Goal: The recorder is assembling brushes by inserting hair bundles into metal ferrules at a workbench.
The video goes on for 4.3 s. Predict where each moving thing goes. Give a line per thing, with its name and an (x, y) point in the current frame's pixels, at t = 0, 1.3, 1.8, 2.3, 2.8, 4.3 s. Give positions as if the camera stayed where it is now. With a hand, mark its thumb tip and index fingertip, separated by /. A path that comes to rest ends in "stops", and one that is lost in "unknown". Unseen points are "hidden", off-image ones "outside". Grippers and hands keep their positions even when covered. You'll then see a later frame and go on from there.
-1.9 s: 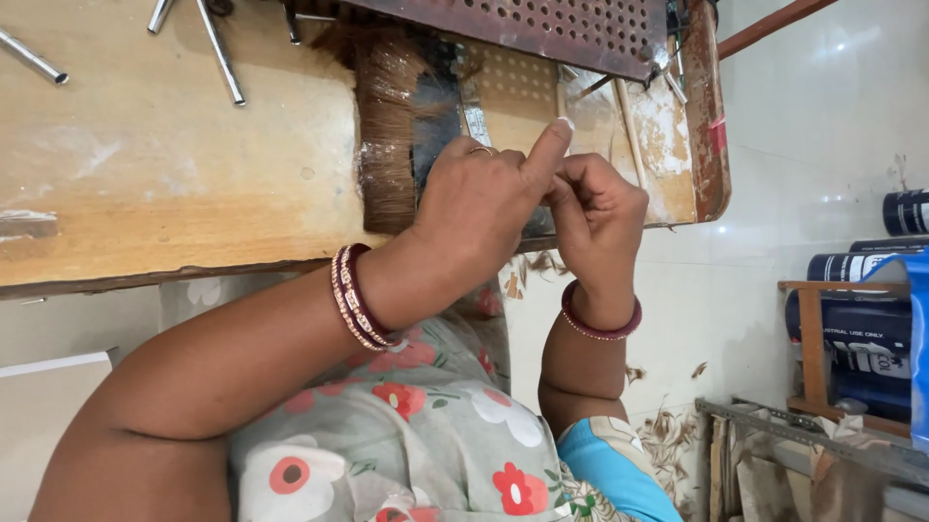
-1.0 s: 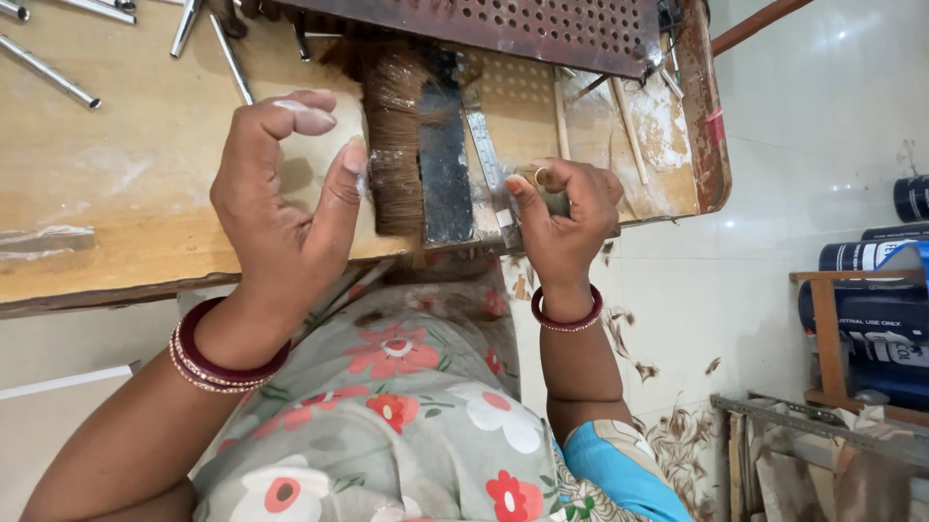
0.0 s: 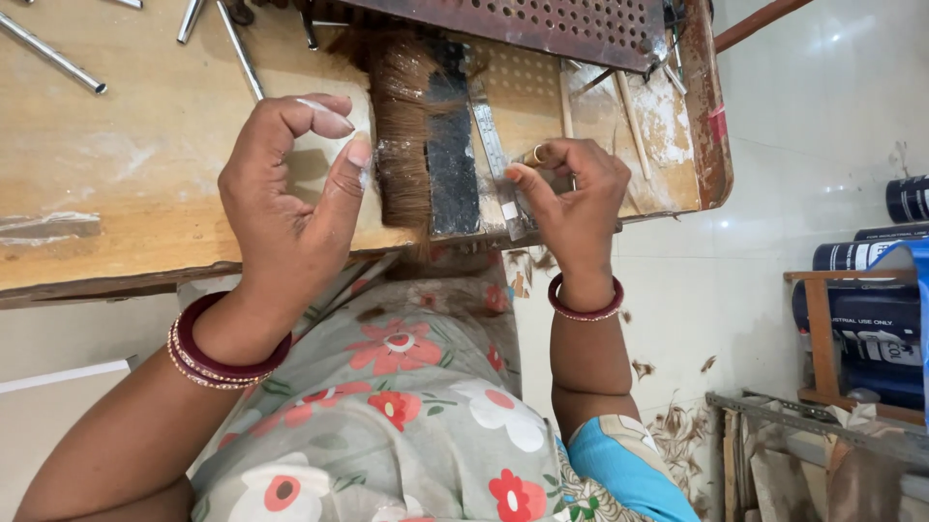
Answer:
small brown hair tuft: hidden hidden (533, 236) (553, 224) (551, 227) (506, 270)
left hand: (360, 141)/(334, 138) (505, 236)/(489, 247) (365, 146)/(366, 128) unknown
right hand: (510, 163)/(539, 158) (517, 270)/(525, 225) (547, 244)/(549, 227) (570, 236)/(575, 215) (566, 242)/(569, 220) (500, 333)/(516, 237)

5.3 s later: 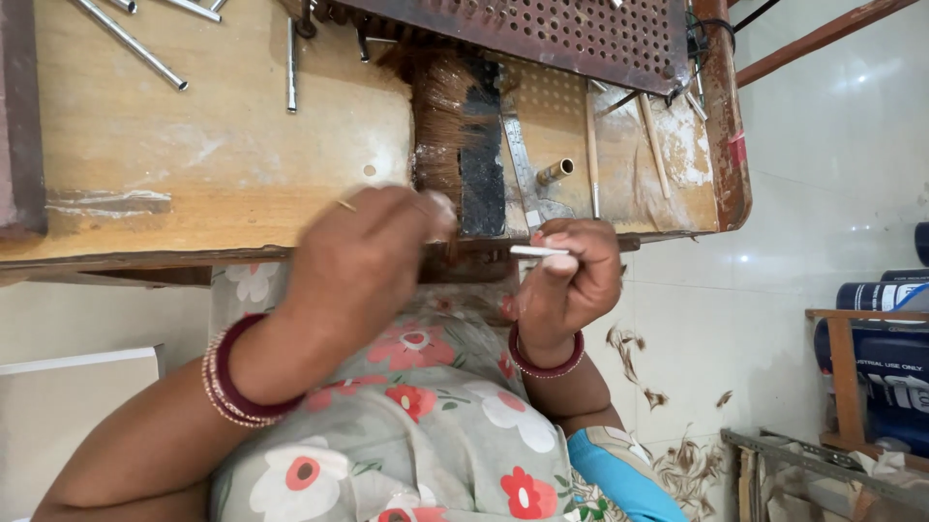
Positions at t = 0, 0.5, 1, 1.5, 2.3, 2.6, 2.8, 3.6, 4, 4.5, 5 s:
metal-tipped wooden stick: (592, 152) (589, 129) (551, 268) (529, 263) (568, 200) stops
silver metal ferrule: (537, 251) (446, 195) (427, 185) (448, 201) (502, 279) (492, 285) (485, 285) (496, 280) (537, 277) (557, 265) (558, 266)
small brown hair tuft: hidden hidden hidden (428, 184) hidden hidden hidden (503, 249) (535, 249) (553, 242) (550, 246)
left hand: (420, 227)/(437, 207) (458, 220)/(456, 206) (418, 193)/(424, 183) (451, 215)/(452, 211) (488, 274)/(489, 251) (473, 260)/(473, 260) (464, 247)/(460, 260) (495, 279)/(494, 273) (511, 289)/(513, 280) (511, 311)/(505, 298) (494, 314)/(504, 290)
right hand: (541, 267)/(546, 242) (590, 163)/(599, 149) (569, 275)/(584, 270) (540, 275)/(556, 268) (500, 297)/(513, 270) (495, 309)/(505, 283) (486, 308)/(501, 287) (480, 319)/(493, 309) (536, 293)/(557, 284) (564, 277)/(570, 270) (568, 279)/(568, 266)

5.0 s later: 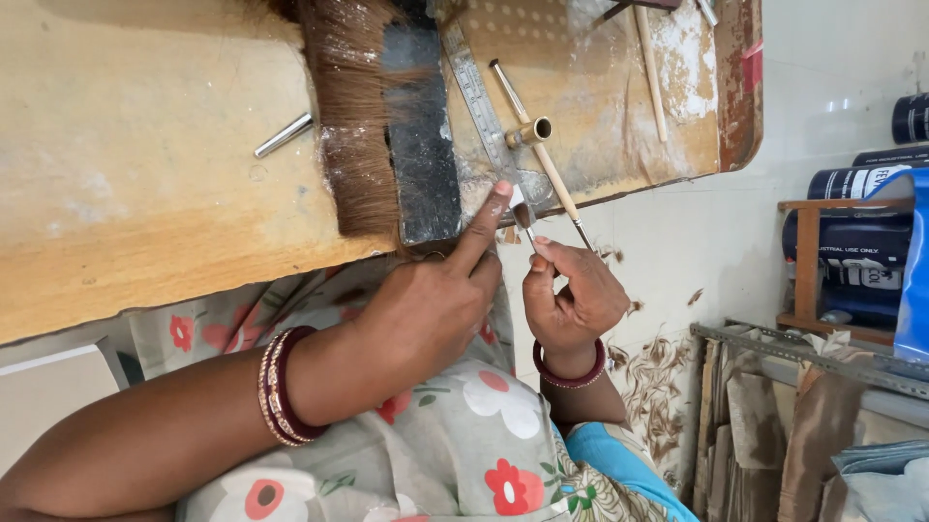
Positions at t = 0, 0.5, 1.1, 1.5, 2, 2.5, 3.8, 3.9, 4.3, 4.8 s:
silver metal ferrule: (533, 239) (478, 287) hidden hidden hidden hidden hidden hidden hidden hidden
small brown hair tuft: (523, 215) (480, 254) hidden hidden hidden hidden hidden hidden hidden hidden
small brown hair tuft: hidden hidden hidden hidden (358, 199) (440, 201) hidden hidden hidden hidden
left hand: (461, 303)/(471, 274) (476, 292)/(468, 285) (346, 219)/(273, 99) (418, 257)/(334, 135) (345, 230)/(321, 180) (358, 231)/(345, 207) (524, 143)/(553, 33) (516, 148)/(553, 38) (492, 150)/(529, 38) (273, 107)/(202, 74)
right hand: (546, 252)/(545, 240) (475, 315)/(492, 320) (483, 28)/outside (438, 218)/(452, 201) (383, 197)/(398, 196) (448, 217)/(457, 193) (557, 122)/(555, 125) (552, 123)/(552, 127) (511, 187)/(576, 85) (500, 129)/(538, 119)

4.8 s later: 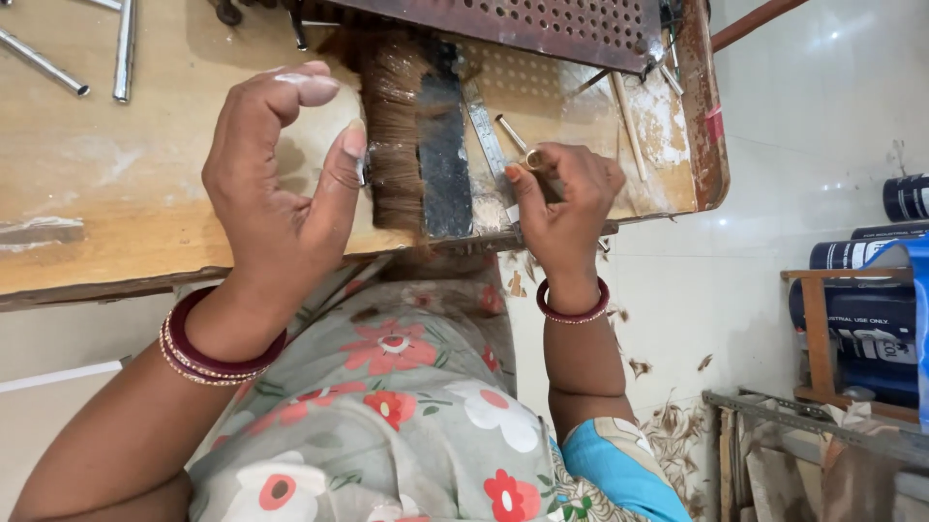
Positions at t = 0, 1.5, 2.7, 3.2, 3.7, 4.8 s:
silver metal ferrule: (363, 171) (363, 171) (363, 171) (365, 157) (368, 143) (479, 263)
small brown hair tuft: hidden (554, 159) (532, 249) (550, 231) hidden hidden
left hand: (360, 125)/(322, 99) (403, 172)/(380, 149) (422, 199)/(413, 188) (339, 156)/(335, 129) (341, 171)/(343, 151) (445, 271)/(457, 244)
right hand: (514, 164)/(544, 158) (582, 153)/(574, 157) (543, 261)/(550, 240) (560, 241)/(565, 225) (541, 235)/(543, 218) (488, 277)/(504, 253)

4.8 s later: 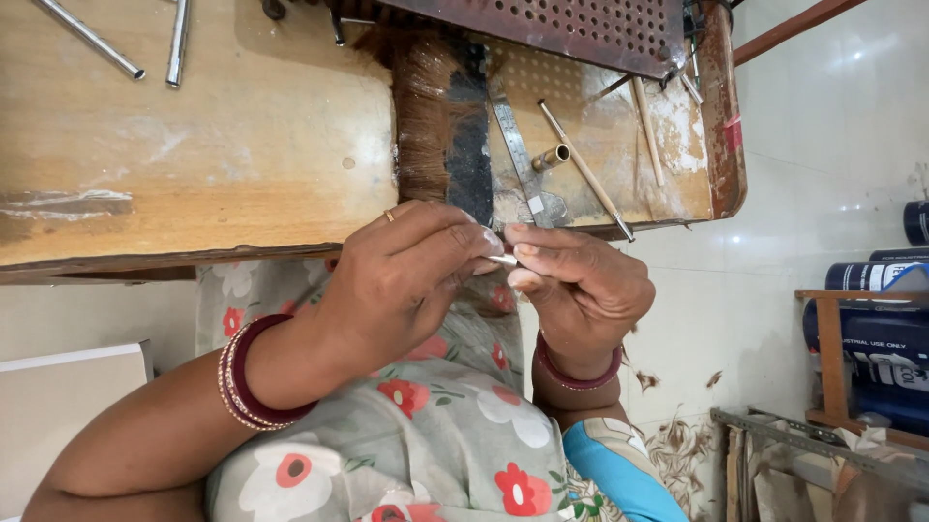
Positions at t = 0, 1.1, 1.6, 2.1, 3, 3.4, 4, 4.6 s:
metal-tipped wooden stick: (585, 170) (585, 170) (611, 149) (514, 252) (616, 137) stops
silver metal ferrule: (501, 260) (493, 262) (408, 185) (404, 190) (503, 280) (486, 291) (488, 289) (557, 253)
left hand: (469, 266)/(482, 240) (485, 277)/(491, 258) (429, 204)/(425, 202) (423, 196)/(423, 193) (482, 266)/(484, 245) (467, 250)/(469, 258) (496, 278)/(485, 268) (500, 333)/(503, 302)
right hand: (510, 273)/(525, 251) (521, 293)/(523, 258) (603, 181)/(616, 183) (523, 257)/(539, 252) (503, 296)/(512, 268) (497, 307)/(507, 282) (484, 302)/(503, 294) (562, 269)/(571, 259)

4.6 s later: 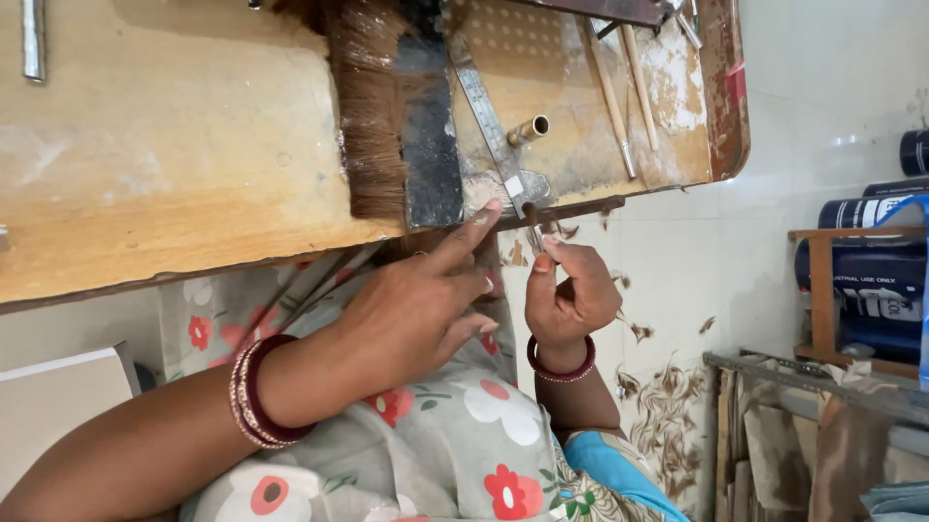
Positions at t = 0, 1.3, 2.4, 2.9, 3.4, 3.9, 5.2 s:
silver metal ferrule: (539, 239) (488, 270) hidden hidden hidden hidden hidden
small brown hair tuft: (530, 215) (489, 238) hidden hidden hidden hidden hidden
small brown hair tuft: hidden hidden hidden (380, 195) (455, 209) hidden (539, 132)
left hand: (482, 328)/(484, 294) (489, 269)/(481, 260) (303, 188)/(209, 95) (373, 222)/(362, 187) (370, 229)/(351, 201) (457, 249)/(447, 250) (438, 126)/(404, 48)
right hand: (547, 250)/(556, 239) (486, 292)/(490, 280) (406, 214)/(419, 196) (394, 193)/(407, 186) (466, 218)/(481, 195) (472, 259)/(483, 225) (530, 155)/(578, 98)

